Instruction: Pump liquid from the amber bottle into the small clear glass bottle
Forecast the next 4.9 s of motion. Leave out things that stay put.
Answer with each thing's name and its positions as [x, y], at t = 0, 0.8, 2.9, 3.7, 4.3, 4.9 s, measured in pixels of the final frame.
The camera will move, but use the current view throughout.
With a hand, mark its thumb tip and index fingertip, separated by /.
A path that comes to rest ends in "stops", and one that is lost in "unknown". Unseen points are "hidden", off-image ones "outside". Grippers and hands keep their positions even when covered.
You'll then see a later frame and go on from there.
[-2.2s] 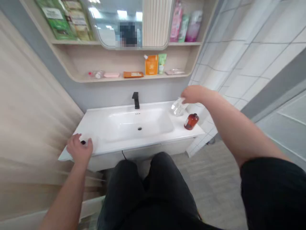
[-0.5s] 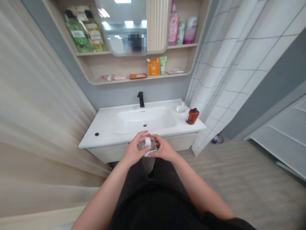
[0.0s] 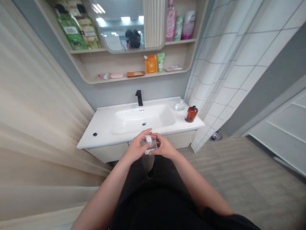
small clear square bottle: [152, 145] [149, 145] [152, 137] [141, 143] [127, 142] [121, 124]
white pump head: [148, 139] [141, 134] [84, 137] hidden hidden hidden
left hand: [152, 143]/[152, 130] [145, 136]/[145, 129] [87, 135]/[81, 136] [143, 151]/[138, 138] [129, 148]/[124, 138] [125, 129]/[119, 121]
right hand: [148, 155]/[148, 136] [147, 156]/[148, 139] [150, 145]/[152, 132] [139, 153]/[140, 136] [187, 121]/[197, 117] unknown

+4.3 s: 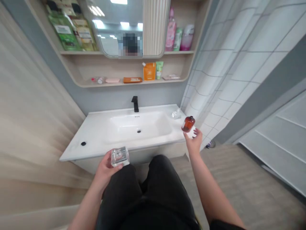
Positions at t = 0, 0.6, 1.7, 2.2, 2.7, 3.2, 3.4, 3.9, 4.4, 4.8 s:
amber bottle: [188, 124] hidden [139, 129] stops
small clear square bottle: [120, 157] [114, 135] [127, 126] stops
left hand: [122, 164]/[117, 150] [118, 140]/[112, 131] [130, 130]/[125, 122] [128, 130]/[125, 122] [126, 130]/[127, 122] [126, 132]/[128, 122] stops

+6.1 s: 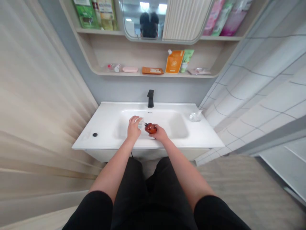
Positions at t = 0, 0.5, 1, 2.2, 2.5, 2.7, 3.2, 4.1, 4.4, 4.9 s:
amber bottle: [151, 128] [151, 129] [151, 128] [153, 125] [154, 125] [154, 124] [156, 124] [159, 124] stops
small clear square bottle: [141, 124] [141, 125] [141, 124] [144, 117] [144, 117] [145, 116] [149, 111] [159, 108] stops
left hand: [137, 129]/[143, 119] [136, 129]/[143, 119] [137, 128]/[143, 118] [139, 121]/[148, 113] [140, 119]/[149, 112] [140, 118]/[151, 112] [144, 115]/[155, 113] [156, 116]/[162, 116] [156, 117]/[163, 117] [154, 118]/[162, 117]
right hand: [149, 135]/[151, 126] [149, 136]/[151, 126] [149, 136]/[151, 125] [149, 132]/[153, 121] [149, 131]/[154, 120] [150, 131]/[154, 120] [150, 130]/[156, 119] stops

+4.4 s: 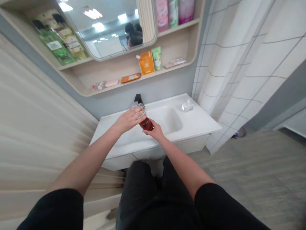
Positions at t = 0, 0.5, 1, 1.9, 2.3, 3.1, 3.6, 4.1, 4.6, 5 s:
amber bottle: [147, 125] [146, 124] [145, 125] [191, 112] stops
small clear square bottle: [140, 111] [139, 110] [130, 123] [133, 132] [133, 132] [144, 133] stops
white pump head: hidden hidden hidden hidden hidden [92, 147] [85, 146] [128, 131] [138, 132] [139, 132]
left hand: [139, 119]/[146, 118] [139, 120]/[145, 117] [135, 126]/[128, 119] [137, 135]/[130, 130] [137, 135]/[130, 130] [96, 145]/[96, 143] [88, 146]/[83, 147] [133, 131]/[132, 128] [142, 133]/[140, 127] [142, 133]/[142, 126]
right hand: [142, 131]/[146, 119] [142, 132]/[146, 119] [142, 132]/[146, 121] [185, 115]/[194, 109] [189, 115]/[201, 109] [141, 139]/[145, 130] [141, 140]/[144, 131] stops

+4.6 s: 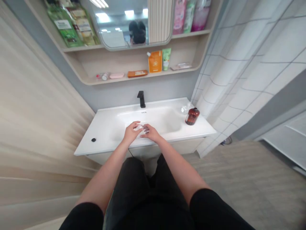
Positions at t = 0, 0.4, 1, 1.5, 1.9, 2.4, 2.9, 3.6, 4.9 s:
small clear square bottle: [145, 130] [145, 131] [145, 130] [145, 130] [145, 129] [145, 129] [115, 124] [100, 118] [101, 120]
white pump head: [140, 127] [141, 127] [141, 127] [141, 128] [141, 128] [140, 126] [106, 121] hidden [95, 115]
left hand: [142, 129]/[142, 124] [142, 129]/[143, 123] [142, 128]/[144, 122] [140, 129]/[144, 123] [142, 129]/[145, 124] [144, 128]/[141, 122] [111, 119]/[107, 117] [100, 118]/[91, 115] [137, 134]/[135, 134]
right hand: [140, 137]/[143, 128] [140, 136]/[143, 128] [140, 136]/[143, 129] [141, 136]/[143, 129] [141, 136]/[143, 128] [141, 137]/[143, 129] [141, 131]/[141, 127] [142, 132]/[141, 130] [188, 103]/[185, 102]

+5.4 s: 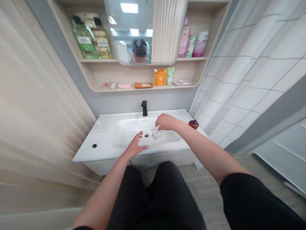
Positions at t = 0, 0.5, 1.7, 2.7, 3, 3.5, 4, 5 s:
small clear square bottle: [155, 134] [145, 145] [149, 159] [148, 158] [148, 159] [147, 158] [148, 158] [152, 151]
white pump head: [158, 127] [144, 139] [148, 153] [147, 152] [145, 153] [143, 147] [141, 148] [81, 148]
left hand: [147, 147]/[142, 132] [147, 147]/[143, 137] [154, 157]/[149, 140] [149, 156]/[145, 142] [150, 154]/[146, 142] [145, 148]/[144, 141] [145, 149]/[143, 141] [86, 147]/[82, 149]
right hand: [158, 130]/[157, 127] [147, 152]/[148, 133] [145, 168]/[148, 150] [144, 168]/[148, 151] [144, 169]/[147, 152] [144, 168]/[148, 152] [145, 168]/[148, 152] [148, 159]/[153, 146]

